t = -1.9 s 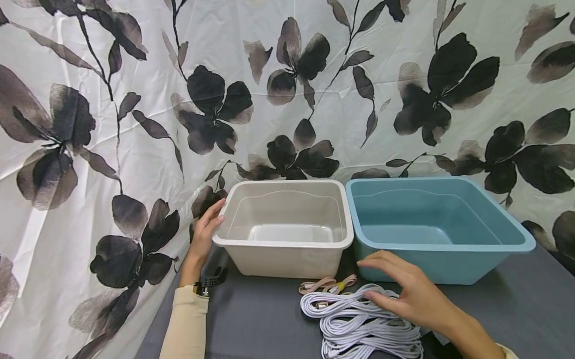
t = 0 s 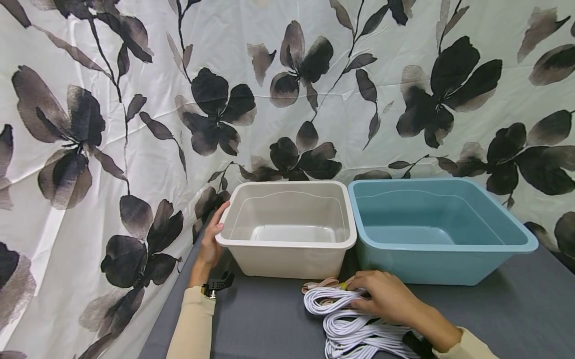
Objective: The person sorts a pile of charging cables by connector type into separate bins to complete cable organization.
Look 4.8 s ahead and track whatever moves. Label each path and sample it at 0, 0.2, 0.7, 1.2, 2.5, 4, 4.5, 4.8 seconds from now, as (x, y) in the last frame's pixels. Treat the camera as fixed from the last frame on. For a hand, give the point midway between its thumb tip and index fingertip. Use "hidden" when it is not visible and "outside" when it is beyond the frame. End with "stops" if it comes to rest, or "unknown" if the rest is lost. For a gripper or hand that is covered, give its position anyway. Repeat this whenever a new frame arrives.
coiled white cable: (348, 297) (348, 292) (353, 289) (357, 278) (385, 211) (398, 191) (398, 198) (398, 200)
right hand: (356, 299) (356, 295) (361, 291) (368, 280) (404, 216) (408, 191) (407, 198) (406, 200)

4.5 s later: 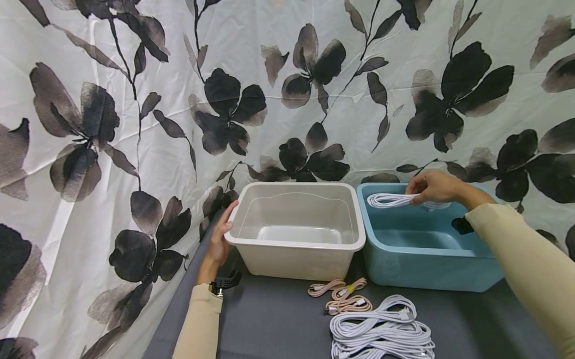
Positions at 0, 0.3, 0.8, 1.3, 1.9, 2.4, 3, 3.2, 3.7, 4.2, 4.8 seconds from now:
coiled white cable: (408, 200) (408, 202) (402, 236) stops
coiled white cable: (374, 316) (374, 316) (374, 316) (374, 316) (374, 316) (374, 316) (374, 314) (374, 314) (374, 313) (372, 301) (375, 285)
right hand: (416, 201) (415, 203) (414, 194) (412, 193) (397, 245) (382, 294) (377, 316) (376, 317) (377, 318) (377, 305) (386, 289)

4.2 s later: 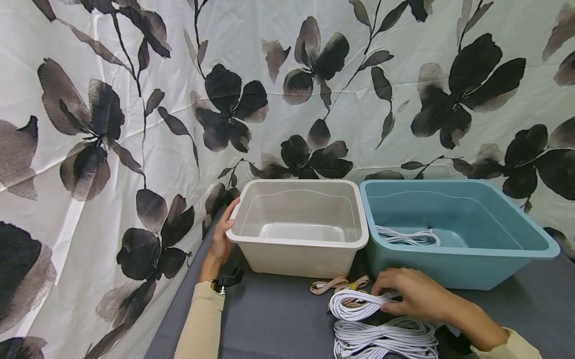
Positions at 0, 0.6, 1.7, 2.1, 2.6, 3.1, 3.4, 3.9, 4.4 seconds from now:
coiled white cable: (376, 301) (378, 286) (421, 201) (418, 195) (420, 201) (410, 230) stops
right hand: (381, 305) (390, 290) (432, 203) (425, 194) (425, 200) (425, 195) (420, 192) (414, 202) (401, 236)

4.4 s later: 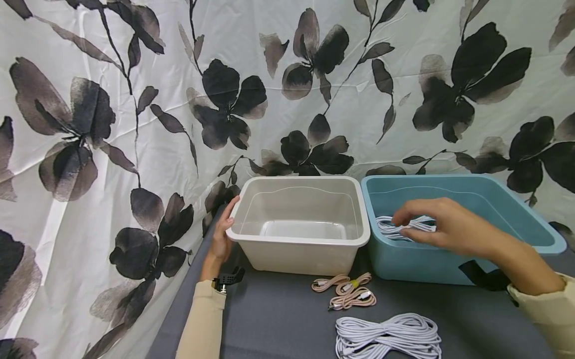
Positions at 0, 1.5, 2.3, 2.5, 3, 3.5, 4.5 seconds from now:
pink cable with yellow tie: (354, 283) (354, 283) (352, 284) (353, 285) (352, 287) (348, 286) (336, 281)
right hand: (404, 231) (360, 286) (362, 288) (363, 290) (362, 291) (354, 289) (340, 285)

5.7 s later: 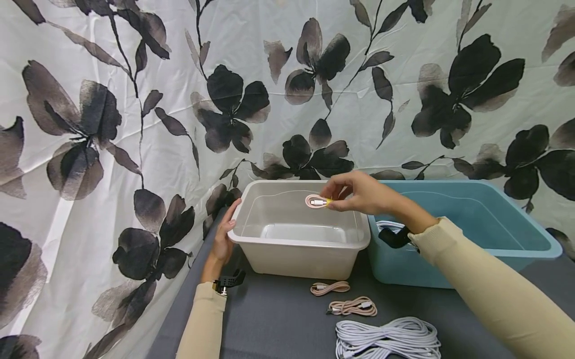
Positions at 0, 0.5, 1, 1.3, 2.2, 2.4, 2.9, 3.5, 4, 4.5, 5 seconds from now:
pink cable with yellow tie: (325, 201) (319, 183) (312, 181) (309, 186) (331, 238) stops
right hand: (332, 204) (327, 185) (319, 183) (318, 187) (324, 185) (327, 196) (344, 238) (361, 284) (359, 294) (361, 298) (362, 303)

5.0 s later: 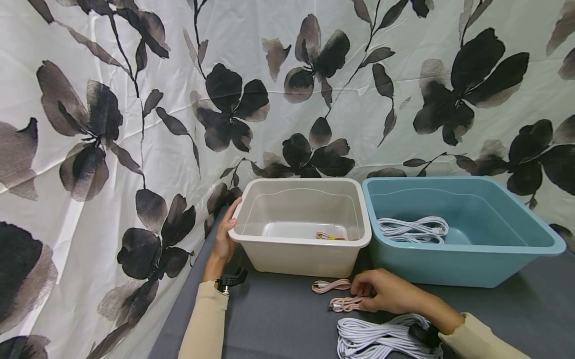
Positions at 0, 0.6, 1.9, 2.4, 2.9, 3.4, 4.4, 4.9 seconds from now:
bundled pink cable: (354, 304) (351, 304) (341, 284) (339, 268) (338, 230) (325, 189) (316, 178) (318, 180)
right hand: (362, 302) (359, 306) (348, 286) (347, 270) (347, 232) (334, 193) (323, 179) (325, 179)

